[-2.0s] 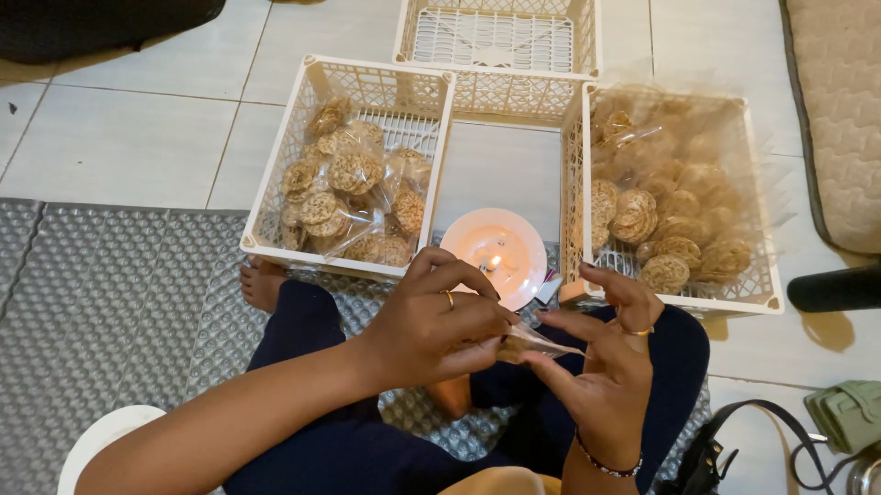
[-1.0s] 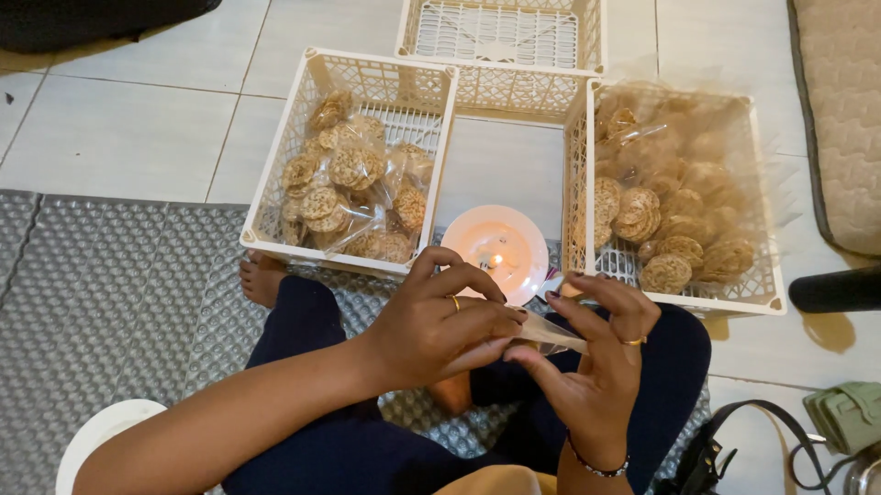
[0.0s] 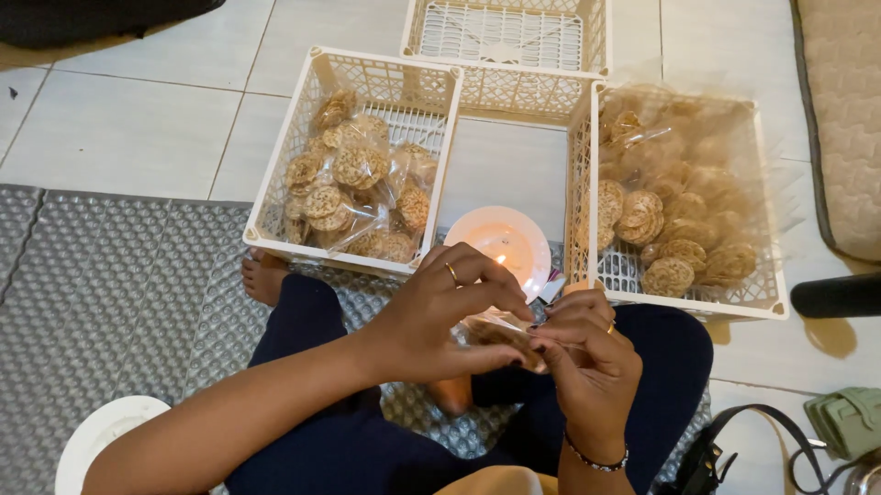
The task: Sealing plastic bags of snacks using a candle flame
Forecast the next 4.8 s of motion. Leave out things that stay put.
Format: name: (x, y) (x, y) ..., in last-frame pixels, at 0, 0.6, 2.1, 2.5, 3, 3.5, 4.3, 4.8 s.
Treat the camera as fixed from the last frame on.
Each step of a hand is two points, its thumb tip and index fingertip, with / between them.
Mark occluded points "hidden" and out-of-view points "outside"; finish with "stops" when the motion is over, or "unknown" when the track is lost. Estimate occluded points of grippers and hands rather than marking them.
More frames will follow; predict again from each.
small clear plastic bag of round crackers: (501, 334) (500, 311) (490, 316) (491, 304) (469, 266) (472, 363) (491, 341) (465, 309)
left hand: (523, 354)/(529, 317) (492, 293)/(490, 297) (478, 288)/(486, 285) (480, 283)/(487, 280) (458, 253)/(456, 255) (520, 319)/(530, 277) (516, 277)/(516, 276) (467, 242)/(472, 228)
right hand: (535, 337)/(534, 338) (686, 321)/(641, 338) (543, 302)/(537, 305) (644, 285)/(627, 306) (731, 295)/(700, 277) (657, 299)/(609, 246) (620, 303)/(586, 246) (563, 352)/(535, 276)

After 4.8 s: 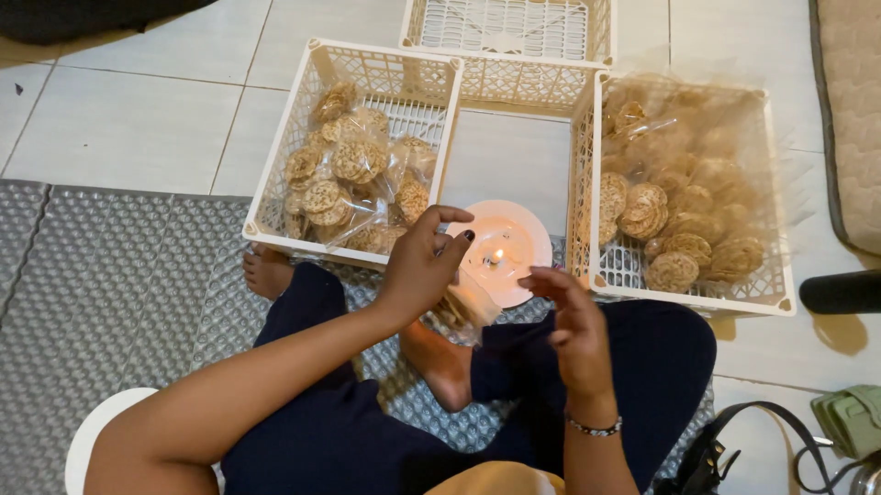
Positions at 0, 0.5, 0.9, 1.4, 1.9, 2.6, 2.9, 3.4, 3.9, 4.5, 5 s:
small clear plastic bag of round crackers: (464, 305) (472, 300) (472, 333) (475, 318) (489, 304) (488, 305) (488, 305) (489, 304) (480, 317) (479, 322) (487, 316)
left hand: (466, 238)/(471, 223) (457, 236)/(462, 229) (485, 286)/(484, 287) (461, 289)/(459, 288) (455, 307)/(455, 311) (448, 312)/(450, 317) (449, 312)/(450, 317) (449, 310)/(450, 317) (449, 315)/(448, 322) (450, 315)/(448, 322) (479, 276)/(481, 268)
right hand: (562, 350)/(536, 272) (503, 297)/(497, 296) (490, 299)/(487, 304) (487, 282)/(485, 284) (495, 266)/(495, 272) (499, 264)/(498, 269) (498, 266)/(498, 272) (499, 264)/(498, 270) (481, 288)/(480, 294) (482, 296)/(483, 302) (499, 299)/(498, 299)

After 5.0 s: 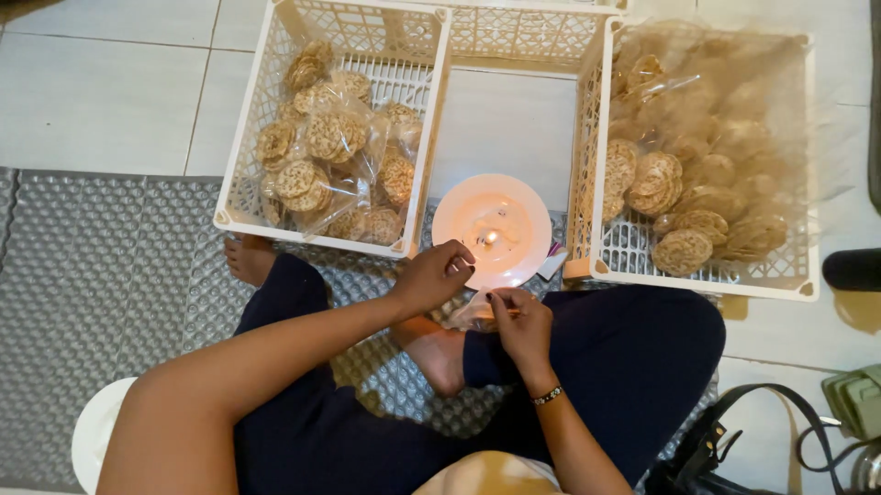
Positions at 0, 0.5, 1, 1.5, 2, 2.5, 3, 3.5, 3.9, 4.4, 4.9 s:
small clear plastic bag of round crackers: (478, 313) (484, 318) (485, 315) (484, 349) (508, 351) (517, 321) (522, 320) (511, 329) (522, 315) (503, 319) (502, 299)
left hand: (467, 273)/(470, 263) (496, 267)/(491, 225) (500, 281)/(496, 278) (514, 318)/(514, 322) (522, 355)/(523, 342) (506, 304)/(514, 299) (508, 307)/(512, 300) (510, 308)/(517, 303) (502, 287)/(511, 289) (514, 306)/(516, 280) (509, 270)/(505, 271)
right hand: (490, 295)/(490, 295) (500, 300)/(500, 302) (500, 298)/(499, 299) (531, 320)/(514, 292) (542, 307)/(533, 309) (541, 304)/(547, 309) (609, 292)/(601, 309) (540, 314)/(534, 302) (580, 301)/(572, 296) (535, 286)/(528, 290) (517, 270)/(516, 265)

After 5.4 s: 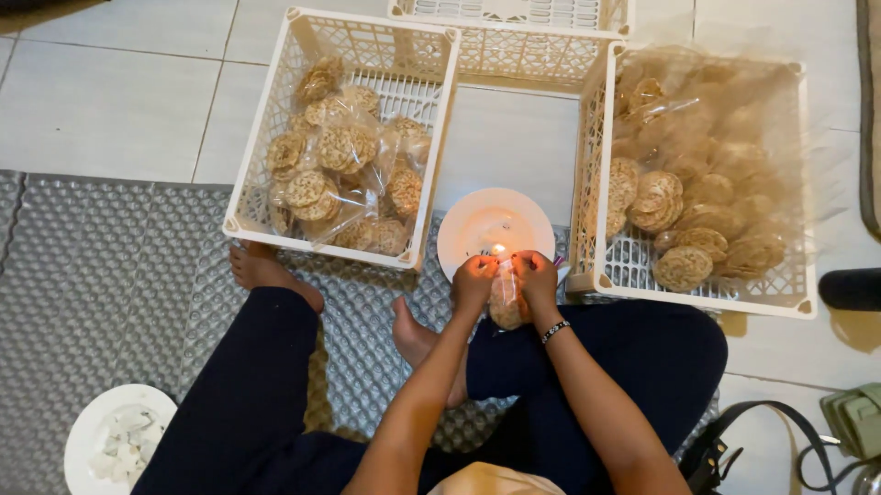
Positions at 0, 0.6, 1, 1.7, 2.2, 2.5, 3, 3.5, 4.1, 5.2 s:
left hand: (496, 263)/(496, 261) (489, 261)/(489, 260) (488, 262)/(489, 263) (484, 262)/(486, 263) stops

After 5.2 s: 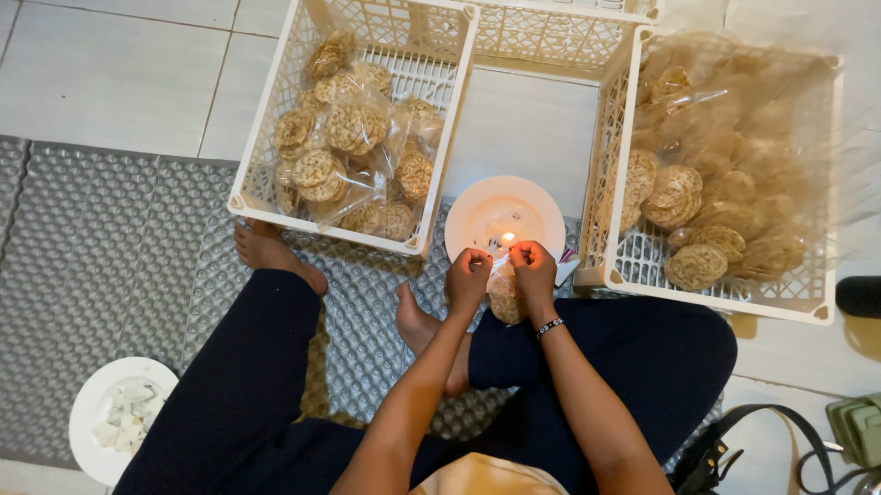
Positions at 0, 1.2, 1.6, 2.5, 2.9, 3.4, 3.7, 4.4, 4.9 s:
small clear plastic bag of round crackers: (504, 292) (510, 303) stops
left hand: (489, 256)/(489, 258) (495, 284)/(490, 281) (512, 285)/(508, 277) (509, 288)/(505, 271) (513, 295)/(498, 254) (513, 288)/(509, 271) (524, 296)/(499, 251) (516, 281)/(511, 280) (510, 281)/(509, 279)
right hand: (513, 247)/(513, 249) (520, 274)/(517, 269) (523, 280)/(524, 274) (514, 284)/(515, 276) (512, 284)/(512, 276) stops

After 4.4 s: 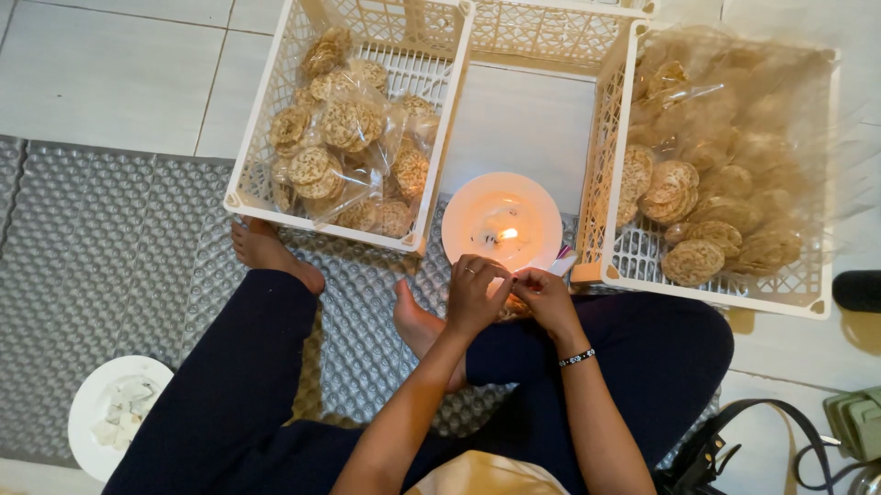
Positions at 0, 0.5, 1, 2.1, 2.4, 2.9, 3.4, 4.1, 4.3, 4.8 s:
small clear plastic bag of round crackers: (513, 302) (512, 303) (514, 301) (518, 299) (517, 299) (514, 294) (513, 279) stops
left hand: (514, 278)/(508, 277) (508, 278)/(507, 277) (510, 278)/(508, 277) (511, 274)/(513, 273) (509, 273)/(510, 272) (503, 271)/(502, 270) (493, 255)/(494, 257) (490, 252)/(491, 251) stops
right hand: (507, 284)/(509, 278) (506, 285)/(508, 278) (507, 281)/(510, 275) (512, 275)/(515, 269) (514, 277)/(514, 270) (526, 256)/(522, 256) (530, 236)/(528, 232) (525, 229)/(534, 218) stops

